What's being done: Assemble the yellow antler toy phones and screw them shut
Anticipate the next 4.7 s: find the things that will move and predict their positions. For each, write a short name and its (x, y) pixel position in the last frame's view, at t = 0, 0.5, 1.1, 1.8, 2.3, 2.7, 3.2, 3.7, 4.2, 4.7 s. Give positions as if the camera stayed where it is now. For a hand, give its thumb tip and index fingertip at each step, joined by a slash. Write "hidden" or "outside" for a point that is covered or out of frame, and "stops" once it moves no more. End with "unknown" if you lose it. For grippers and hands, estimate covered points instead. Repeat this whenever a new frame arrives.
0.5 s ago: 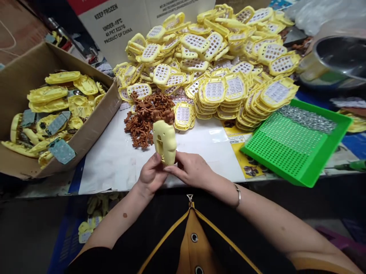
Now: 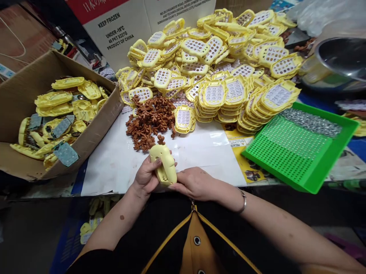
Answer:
yellow antler toy phone: (164, 164) (208, 158) (289, 158) (289, 156) (287, 157) (289, 156) (292, 159) (293, 158) (295, 163) (282, 157)
left hand: (163, 158)/(163, 151) (213, 152)/(216, 148) (316, 155)/(304, 153) (316, 152)/(302, 152) (314, 152)/(299, 152) (312, 153)/(300, 152) (320, 155)/(308, 152) (329, 157)/(312, 152) (333, 166)/(317, 161) (302, 149)/(296, 147)
right hand: (170, 184)/(178, 183) outside outside outside outside outside unknown

